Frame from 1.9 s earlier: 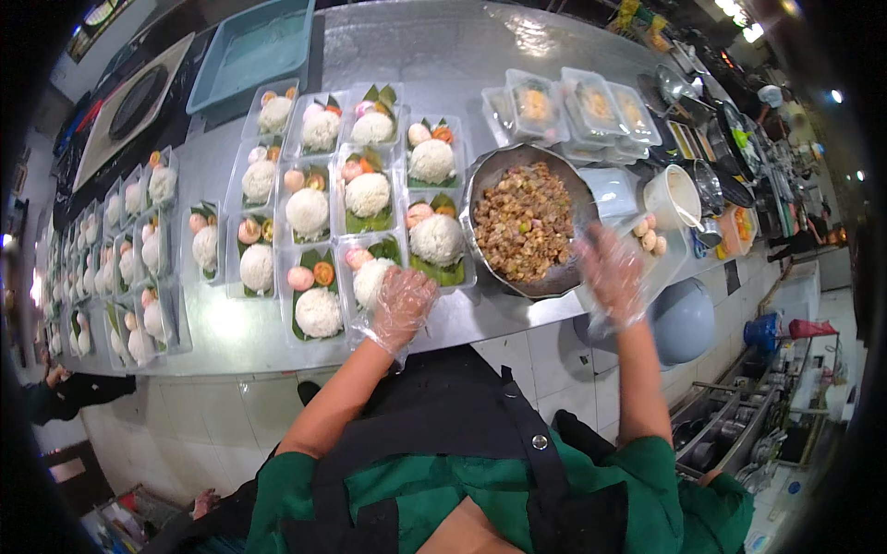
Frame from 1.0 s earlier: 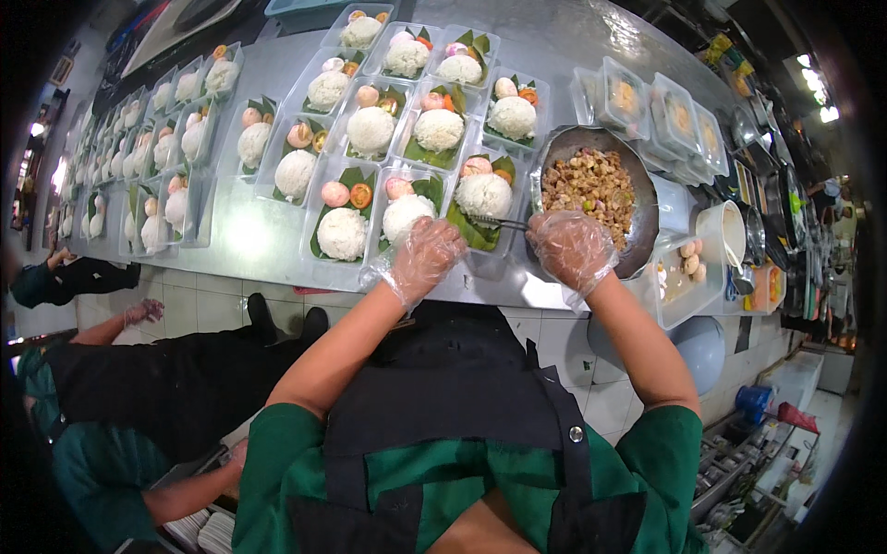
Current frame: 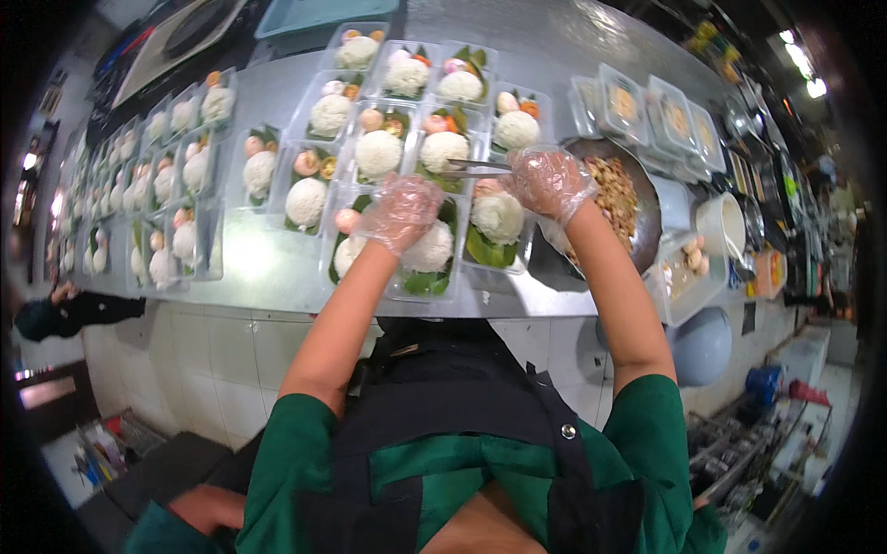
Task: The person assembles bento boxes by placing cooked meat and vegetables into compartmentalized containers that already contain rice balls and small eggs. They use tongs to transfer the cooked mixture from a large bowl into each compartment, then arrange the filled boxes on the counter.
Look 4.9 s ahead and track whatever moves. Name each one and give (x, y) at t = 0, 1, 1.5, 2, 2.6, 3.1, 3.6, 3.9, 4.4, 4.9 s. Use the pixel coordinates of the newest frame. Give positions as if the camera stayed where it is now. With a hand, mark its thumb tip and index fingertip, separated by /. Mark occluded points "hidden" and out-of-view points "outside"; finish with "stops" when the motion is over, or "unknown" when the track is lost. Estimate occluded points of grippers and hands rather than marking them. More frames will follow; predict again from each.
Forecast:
large metal bowl of cooked meat: (607, 208) (602, 212) (594, 223) stops
metal tongs: (485, 168) (640, 255) (649, 226) (533, 114) (496, 134) (435, 86) (439, 91) (440, 88) (379, 106) (382, 108)
left hand: (438, 197)/(434, 192) (556, 188)/(550, 182) (547, 209)/(543, 208) (514, 147)/(543, 109) (525, 145)/(549, 104) (459, 108)/(476, 55) (469, 98)/(492, 61) (438, 92)/(457, 41) (413, 99)/(434, 54) (342, 63)/(343, 44)
right hand: (509, 179)/(521, 167) (644, 282)/(643, 285) (652, 248)/(648, 252) (512, 134)/(522, 145) (495, 165)/(505, 168) (458, 118)/(465, 96) (451, 124)/(461, 116) (448, 116)/(457, 102) (401, 129)/(404, 107) (405, 131)/(406, 108)

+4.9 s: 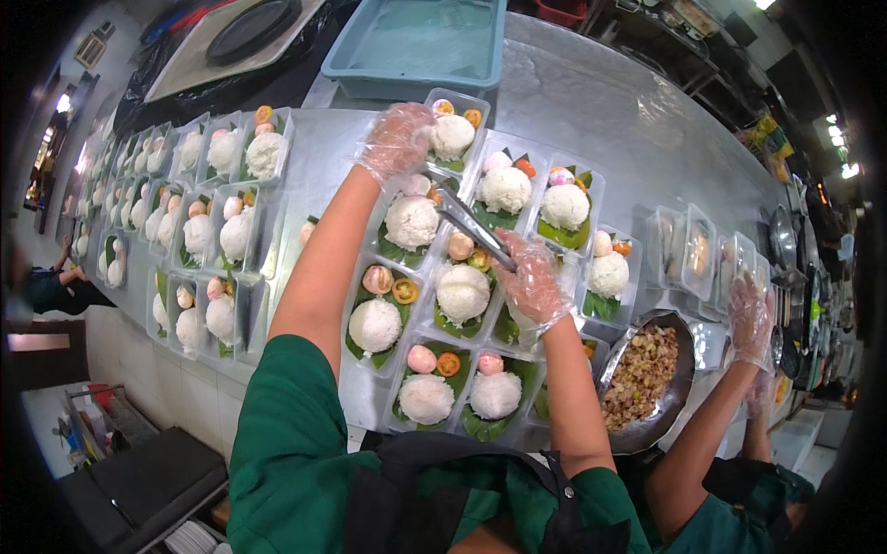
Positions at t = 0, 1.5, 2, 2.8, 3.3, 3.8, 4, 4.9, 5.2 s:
metal tongs: (474, 229) (389, 252) (363, 359) (305, 354) (390, 375) (341, 436) (335, 428) (537, 386) (752, 417)
clear bento box with rice ball and egg: (378, 316) (378, 316) (378, 316) (378, 316) (378, 316) (366, 368) (368, 360) stops
clear bento box with rice ball and egg: (452, 132) (428, 170) (419, 155) stops
left hand: (428, 141)/(432, 115) (423, 189)/(450, 136) (392, 252)/(417, 200) (317, 289)/(344, 225) (324, 347)/(322, 285) (361, 380)/(373, 327) (356, 363)/(367, 318) (361, 371)/(370, 316) (554, 434)/(557, 391)
right hand: (496, 265)/(501, 236) (417, 285)/(410, 254) (405, 357)/(391, 328) (349, 361)/(336, 337) (379, 398)/(383, 378) (373, 433)/(373, 422) (363, 416)/(370, 415) (538, 428)/(549, 403) (742, 437)/(723, 414)

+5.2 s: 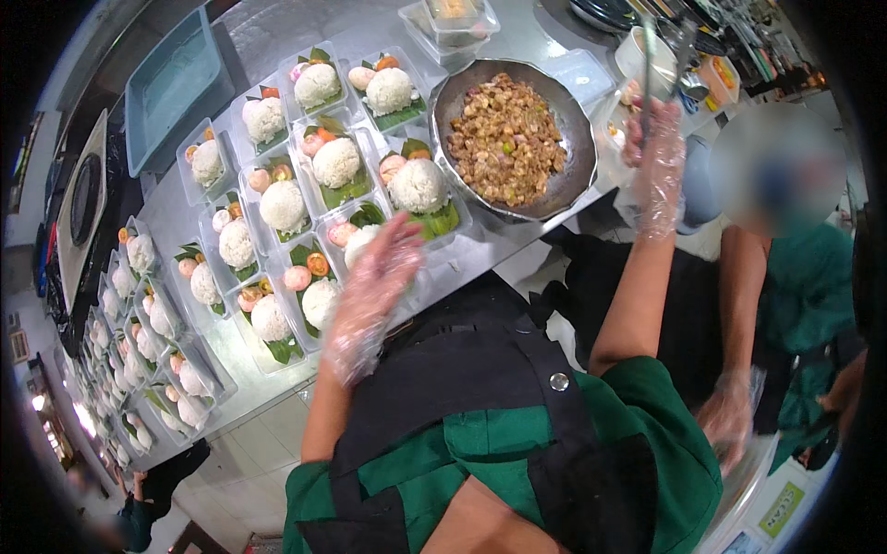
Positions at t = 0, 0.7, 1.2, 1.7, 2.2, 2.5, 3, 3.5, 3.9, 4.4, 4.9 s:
large metal bowl of cooked meat: (511, 140) (511, 140) (516, 138) (411, 109) (314, 154) (328, 154) (338, 146) (345, 145) (350, 135) (338, 137) (325, 164)
metal tongs: (661, 76) (558, 75) (550, 79) (628, 76) (483, 102) (389, 146) (425, 194) (449, 196) (438, 196) (475, 219) (463, 169)
left hand: (411, 252)/(396, 215) (416, 128)/(414, 134) (444, 129)/(434, 134) (316, 166)/(299, 159) (251, 222)/(236, 211) (270, 201)/(252, 209) (279, 188)/(259, 199) (284, 187)/(264, 196) (286, 184)/(266, 193) (282, 180)/(268, 181) (259, 224)/(240, 208)
right hand: (670, 103)/(626, 101) (575, 107)/(585, 93) (571, 106)/(577, 93) (577, 99)/(571, 118) (481, 150)/(497, 151) (438, 164)/(438, 132) (460, 201)/(457, 178) (480, 205)/(486, 188) (469, 205)/(477, 188) (507, 234)/(509, 217) (495, 189)/(502, 168)

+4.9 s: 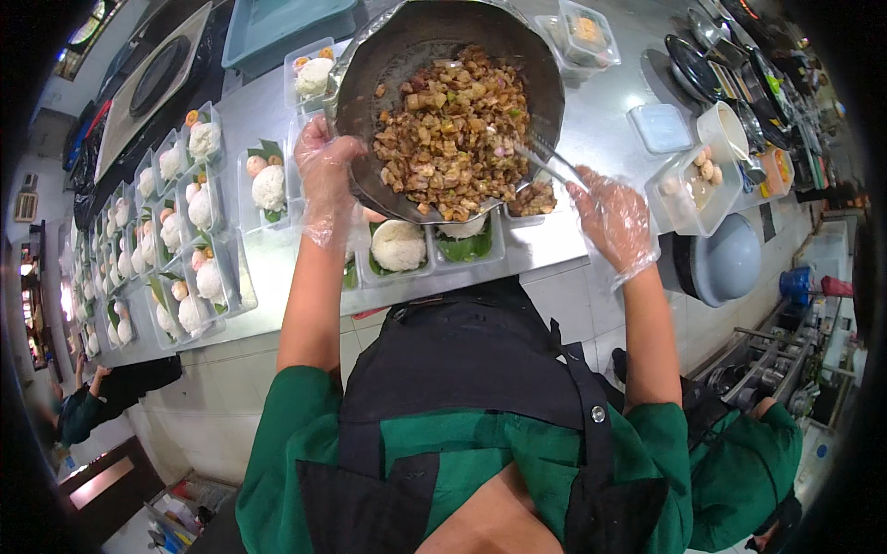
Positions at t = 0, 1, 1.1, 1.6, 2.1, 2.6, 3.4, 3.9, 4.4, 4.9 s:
large metal bowl of cooked meat: (449, 111) (422, 147) (423, 145) (425, 137) (414, 130) (395, 117) (607, 133) stops
metal tongs: (553, 163) (509, 232) (498, 228) (490, 231) (501, 263) (532, 232) (673, 306) (644, 280) (440, 279) (388, 274)
left hand: (360, 143)/(349, 122) (337, 179)/(323, 172) (339, 176)/(327, 166) (345, 159)/(329, 155) (339, 151)/(327, 140) (323, 138)/(313, 124) (553, 118)/(541, 115) (570, 124)/(565, 123) (388, 200)/(387, 188) (401, 264)/(413, 262)
right hand: (577, 189)/(585, 175) (533, 252)/(544, 238) (526, 248)/(539, 236) (510, 256)/(527, 246) (517, 284)/(529, 280) (551, 263)/(567, 252) (676, 336)/(656, 328) (631, 314)/(624, 316) (455, 288)/(447, 270) (416, 288)/(412, 274)

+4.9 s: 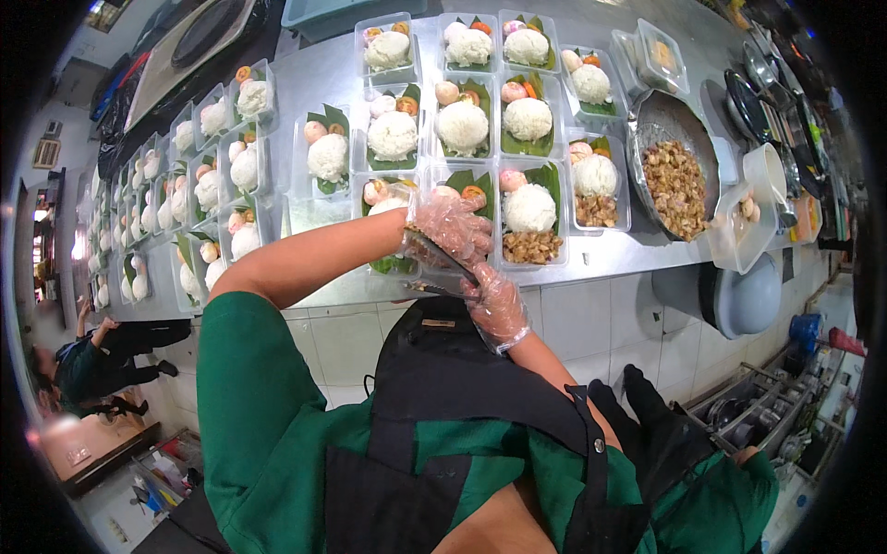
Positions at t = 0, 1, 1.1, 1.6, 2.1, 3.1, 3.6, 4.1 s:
large metal bowl of cooked meat: (674, 166) (674, 166) (674, 166) (680, 166) (621, 69) (581, 18) stops
metal tongs: (443, 266) (723, 290) (739, 283) (728, 256) (689, 146) (615, 87) (623, 100) (629, 94)
left hand: (457, 257)/(470, 257) (615, 209)/(606, 193) (642, 206)/(623, 195) (647, 170)/(639, 159) (543, 67)/(527, 43) (517, 24)/(505, 17) stops
right hand: (471, 284)/(469, 270) (710, 303)/(702, 290) (736, 303)/(718, 286) (728, 280)/(712, 271) (708, 181)/(710, 172) (634, 99)/(643, 111) (639, 114)/(648, 123) (641, 106)/(651, 116)

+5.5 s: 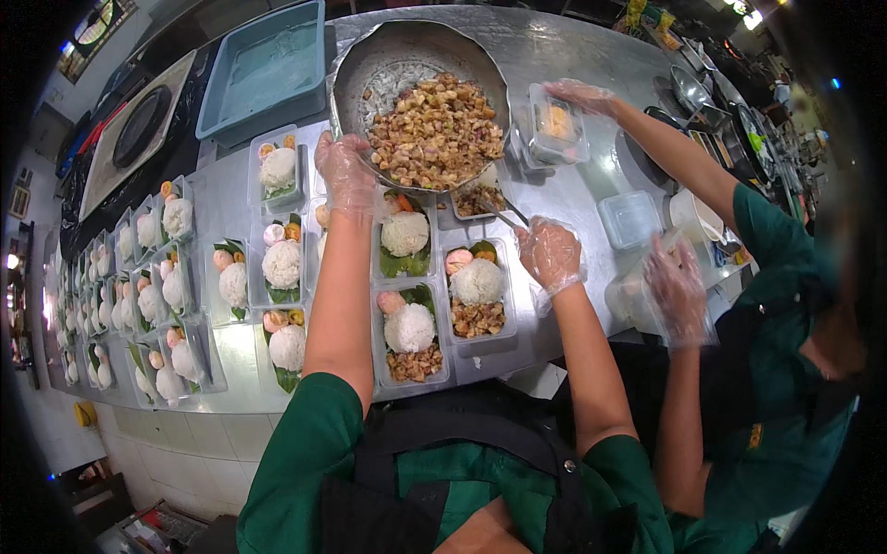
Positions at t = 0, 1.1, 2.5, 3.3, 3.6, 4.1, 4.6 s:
large metal bowl of cooked meat: (420, 107) (374, 156) (385, 157) (371, 143) (340, 85) (360, 87) (378, 85)
metal tongs: (509, 212) (435, 237) (419, 268) (432, 281) (448, 216) (430, 81) (428, 140)
left hand: (358, 140)/(340, 140) (308, 194)/(297, 179) (316, 191)/(303, 182) (305, 179)/(291, 163) (282, 136)/(268, 136) (303, 115)/(286, 112) (321, 110)/(301, 111)
right hand: (522, 227)/(538, 234) (447, 251)/(469, 261) (430, 290)/(451, 295) (446, 301)/(463, 308) (478, 250)/(485, 262) (444, 101)/(469, 111) (447, 148)/(465, 158)

